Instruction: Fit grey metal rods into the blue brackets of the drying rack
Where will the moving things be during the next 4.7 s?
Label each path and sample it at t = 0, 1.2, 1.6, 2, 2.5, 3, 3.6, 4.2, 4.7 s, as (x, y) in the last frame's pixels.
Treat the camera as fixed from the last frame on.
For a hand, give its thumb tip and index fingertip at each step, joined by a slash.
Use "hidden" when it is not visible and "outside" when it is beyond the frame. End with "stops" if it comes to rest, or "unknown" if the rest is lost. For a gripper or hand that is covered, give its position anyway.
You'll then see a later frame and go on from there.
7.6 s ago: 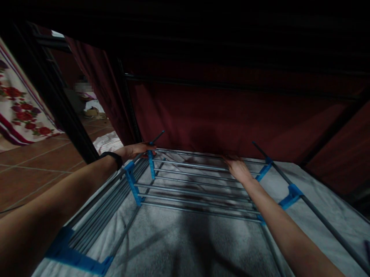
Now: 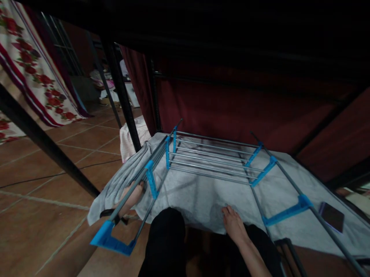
grey metal rod: hidden hidden hidden (206, 222) (209, 193) (210, 188) (212, 185) (206, 181) (206, 184)
right hand: (228, 217)/(221, 212) (229, 209)/(223, 204) (240, 202)/(235, 200) (249, 194)/(244, 192) (245, 193)/(248, 195) (247, 195)/(248, 195) (246, 194)/(248, 196) (245, 187)/(248, 189) (248, 187)/(251, 192)

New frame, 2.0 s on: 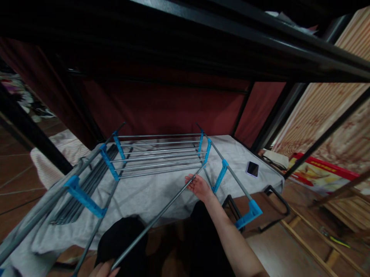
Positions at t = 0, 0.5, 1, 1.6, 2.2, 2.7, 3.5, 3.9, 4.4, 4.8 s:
grey metal rod: (159, 216) (162, 189) (165, 184) (167, 180) (161, 179) (160, 182) (159, 185) (159, 185) (162, 185) (162, 183)
right hand: (194, 176)/(191, 176) (193, 176)/(196, 177) (197, 178)/(198, 177) (197, 177)/(198, 178) (195, 171)/(197, 172) (196, 171)/(199, 174) (195, 174)/(197, 176) (195, 175)/(197, 179) (193, 176)/(195, 176) (195, 171)/(196, 172)

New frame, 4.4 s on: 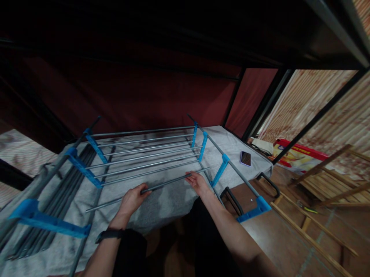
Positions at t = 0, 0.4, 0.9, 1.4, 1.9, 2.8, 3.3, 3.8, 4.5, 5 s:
grey metal rod: (156, 187) (156, 185) (156, 181) (155, 184) (156, 183) (160, 182) (143, 183) (168, 136) (156, 182) (156, 177)
left hand: (149, 191)/(146, 192) (149, 189)/(148, 189) (150, 186)/(150, 186) (148, 189)/(149, 188) (151, 188)/(152, 187) (149, 188)/(152, 187) (135, 188)/(139, 185) (138, 182)/(130, 170) (155, 187)/(155, 180) (135, 179)/(137, 178)
right hand: (190, 173)/(192, 173) (192, 167)/(193, 169) (185, 168)/(187, 168) (184, 172)/(187, 172) (183, 174)/(185, 173) (176, 179)/(177, 176) (158, 175)/(161, 174) (160, 143)/(160, 139) (161, 184)/(153, 180) (182, 172)/(178, 170)

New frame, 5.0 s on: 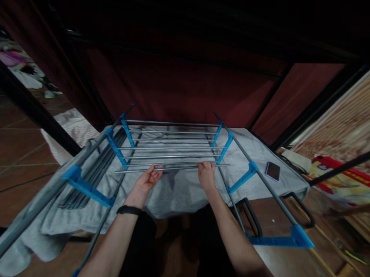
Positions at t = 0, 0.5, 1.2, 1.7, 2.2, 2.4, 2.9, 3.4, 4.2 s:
left hand: (155, 167)/(157, 166) (150, 168)/(150, 167) (135, 171)/(133, 170) (125, 170)/(124, 166) (135, 173)/(132, 171) (140, 171)/(138, 169) (155, 170)/(157, 169) (170, 170)/(170, 166) (165, 177)/(165, 173)
right hand: (200, 170)/(195, 166) (218, 166)/(220, 162) (221, 174)/(221, 172) (221, 174)/(222, 171) (218, 171)/(219, 170) (214, 168)/(217, 169) (205, 167)/(208, 167) (206, 165)/(210, 169) (212, 164)/(214, 167)

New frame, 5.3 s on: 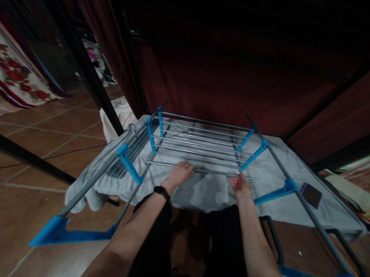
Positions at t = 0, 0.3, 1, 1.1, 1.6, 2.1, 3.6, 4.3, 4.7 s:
grey metal rod: (199, 170) (198, 170) (197, 167) (198, 166) (196, 166) (192, 164) (206, 134) (189, 183) (193, 180)
left hand: (193, 172)/(192, 172) (193, 173)/(191, 172) (170, 162)/(173, 162) (166, 161)/(169, 160) (156, 157)/(152, 150) (159, 152)/(152, 146) (206, 155)/(201, 140) (190, 185)/(189, 183) (186, 185)/(187, 182)
right hand: (239, 174)/(240, 175) (236, 177)/(238, 176) (243, 178)/(244, 177) (244, 179)/(245, 177) (245, 177)/(251, 176) (246, 178)/(251, 177) unknown

